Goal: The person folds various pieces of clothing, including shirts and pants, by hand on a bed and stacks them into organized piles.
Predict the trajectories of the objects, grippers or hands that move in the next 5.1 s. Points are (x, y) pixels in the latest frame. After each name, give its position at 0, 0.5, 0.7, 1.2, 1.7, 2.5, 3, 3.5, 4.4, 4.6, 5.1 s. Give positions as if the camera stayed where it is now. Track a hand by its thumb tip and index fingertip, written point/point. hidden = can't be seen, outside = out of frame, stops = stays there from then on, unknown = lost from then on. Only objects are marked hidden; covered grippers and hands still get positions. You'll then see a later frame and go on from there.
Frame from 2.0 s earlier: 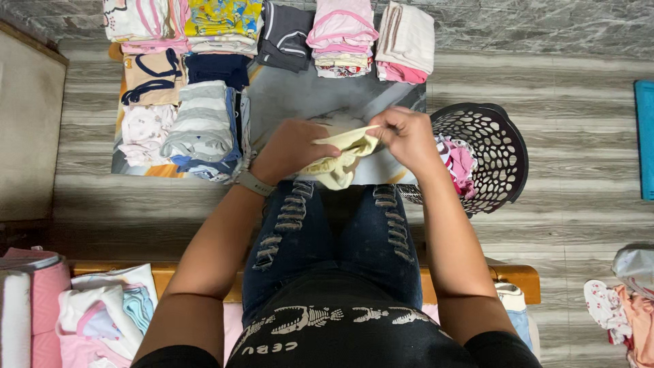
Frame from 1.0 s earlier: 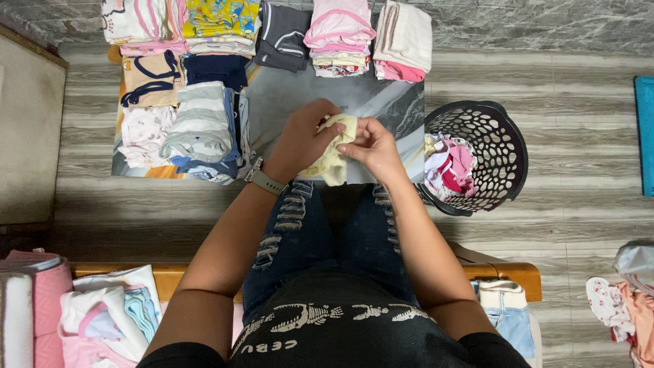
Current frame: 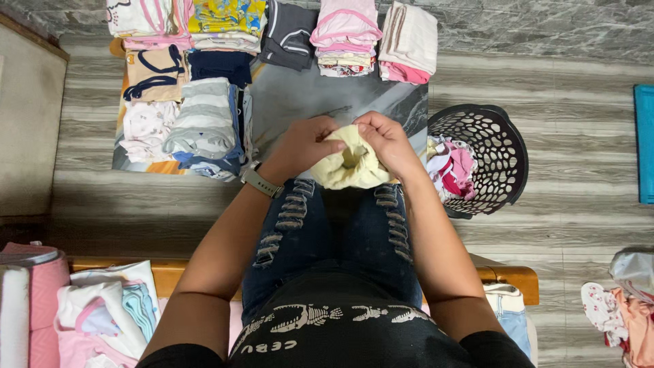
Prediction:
cream shorts with brown trim: (349, 162) (349, 154) (355, 165) (351, 143) (334, 157) (334, 142) (343, 146) (336, 140) (353, 135) (345, 131) (359, 154)
left hand: (343, 147)/(340, 136) (333, 137)/(322, 138) (345, 150)/(340, 141) (339, 140)/(325, 141) (339, 123)/(335, 117) (314, 113)/(313, 107) (326, 131)/(331, 114) (308, 110)/(301, 109) (327, 119)/(323, 102) (344, 126)/(341, 96) (324, 144)/(329, 145)
right hand: (358, 127)/(354, 128) (368, 134)/(368, 140) (357, 134)/(357, 143) (366, 132)/(373, 131) (351, 147)/(367, 139) (366, 135)/(376, 124) (369, 132)/(369, 123) (380, 135)/(383, 115) (377, 132)/(381, 122) (352, 139)/(362, 129) (394, 124)/(401, 112)

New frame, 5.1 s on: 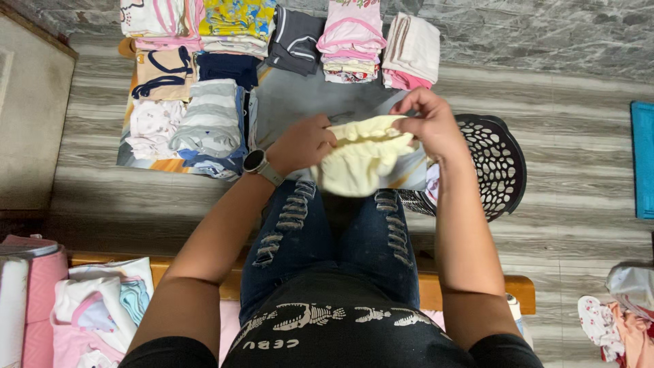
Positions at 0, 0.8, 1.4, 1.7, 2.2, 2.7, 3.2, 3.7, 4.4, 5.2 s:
cream shorts with brown trim: (362, 155) (357, 127) (352, 134) (344, 163) (356, 130) (361, 104) (360, 130) (346, 165) (334, 150) (308, 112)
left hand: (327, 145)/(331, 146) (319, 120)/(320, 111) (299, 140)/(301, 126) (311, 127)/(308, 111) (318, 100)/(313, 78) (352, 117)/(348, 69) (340, 136)/(342, 113) (335, 150)/(336, 131) (312, 180)/(317, 169) (292, 119)/(280, 103)
right hand: (397, 126)/(404, 115) (392, 126)/(389, 109) (390, 158)/(398, 140) (401, 136)/(398, 123) (408, 100)/(413, 99) (381, 117)/(410, 65) (379, 134)/(379, 115) (362, 147)/(364, 134) (355, 174)/(352, 163) (313, 107)/(318, 90)

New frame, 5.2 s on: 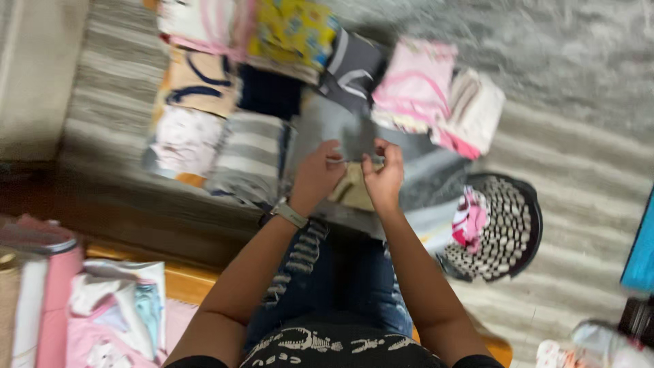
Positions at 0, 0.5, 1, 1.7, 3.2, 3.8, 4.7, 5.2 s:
cream shorts with brown trim: (352, 186) (352, 186) (352, 186) (352, 186) (352, 186) (352, 186) (383, 203) (380, 205)
cream top with yellow bears: hidden hidden outside (215, 12) outside (272, 60) (451, 233) (405, 238)
white cat top with pink trim: (202, 20) outside outside outside (220, 13) (201, 18) stops
left hand: (342, 165)/(334, 143) (181, 18)/(181, 11) (203, 6)/(199, 8) (198, 15)/(188, 8) outside (246, 51)/(255, 27) (385, 226)/(394, 205) (413, 227)/(413, 222)
right hand: (366, 157)/(377, 143) (220, 21)/(219, 7) (224, 12)/outside outside (233, 18)/(253, 7) (365, 60)/(315, 65) (458, 242)/(460, 229) (402, 243)/(414, 221)

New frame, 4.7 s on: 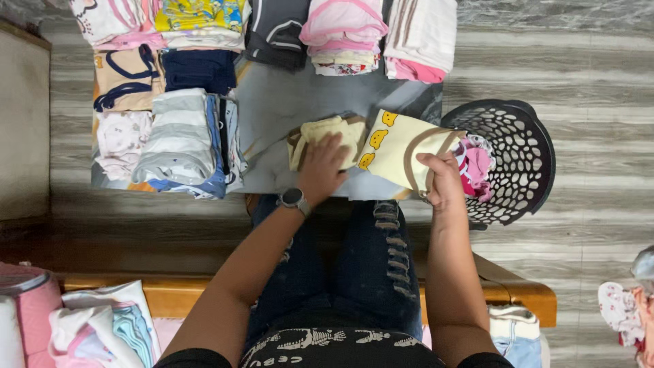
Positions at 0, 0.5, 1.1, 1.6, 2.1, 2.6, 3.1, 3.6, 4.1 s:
cream shorts with brown trim: (325, 141) (300, 134) (300, 134) (293, 129) (285, 128) (350, 136) (371, 165) (371, 166) (370, 160)
cream top with yellow bears: (409, 150) (357, 169) (350, 165) (338, 170) (338, 171) (335, 177) (326, 175) stops
left hand: (346, 170)/(347, 145) (361, 154)/(367, 153) (300, 164)/(301, 153) (289, 171)/(292, 159) (290, 171)/(293, 162) (287, 171)/(291, 162) (286, 170)/(290, 162) (286, 170)/(290, 161) (310, 164)/(311, 149)
right hand: (421, 158)/(420, 145) (357, 176)/(365, 150) (409, 164)/(406, 151) (319, 126)/(347, 114) (303, 126)/(318, 108) (373, 137)/(374, 108) (380, 161)/(391, 142) (400, 151)/(418, 134) (332, 186)/(337, 154)

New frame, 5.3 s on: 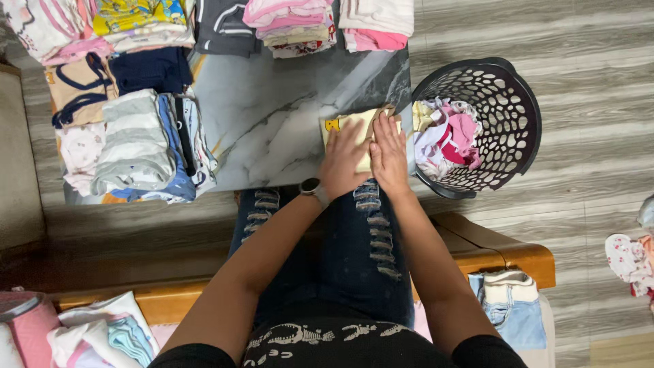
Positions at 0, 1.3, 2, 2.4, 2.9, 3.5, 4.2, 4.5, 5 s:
cream top with yellow bears: (360, 140) outside outside outside outside stops
pale yellow printed shorts: (422, 117) (422, 117) (422, 117) (422, 117) (422, 117) (423, 103) (506, 80) (520, 70) (395, 119)
left hand: (368, 179)/(371, 141) outside outside outside outside (457, 85)/(474, 75) (449, 59)/(461, 51) (443, 47)/(460, 32) (411, 81)/(417, 59)
right hand: (372, 143)/(375, 120) outside outside outside outside (414, 105)/(416, 101) (509, 97)/(530, 83) (551, 65)/(564, 49) (493, 82)/(491, 62)

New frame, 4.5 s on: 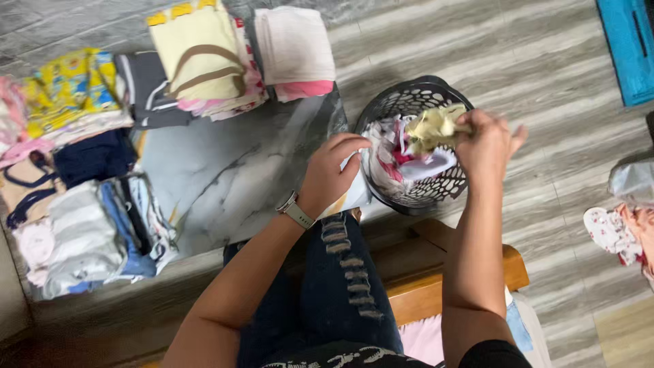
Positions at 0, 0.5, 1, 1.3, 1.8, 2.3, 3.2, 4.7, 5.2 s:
pale yellow printed shorts: (436, 128) (333, 224) (287, 203) (284, 186) (296, 221) (274, 76) (272, 201) (290, 228) (279, 190)
left hand: (358, 155)/(367, 144) (331, 207)/(333, 187) (265, 215)/(263, 207) (223, 203)/(221, 196) (252, 219)/(251, 207) (218, 212)/(213, 196) (227, 222)/(219, 210) (241, 211)/(233, 205) (225, 208)/(221, 199)
right hand: (452, 135)/(458, 122) (391, 200)/(382, 194) (331, 200)/(309, 203) (318, 197)/(326, 180) (318, 204)/(323, 183) (329, 168)/(329, 138) (312, 183)/(299, 178) (316, 182)/(315, 174) (326, 173)/(322, 164)

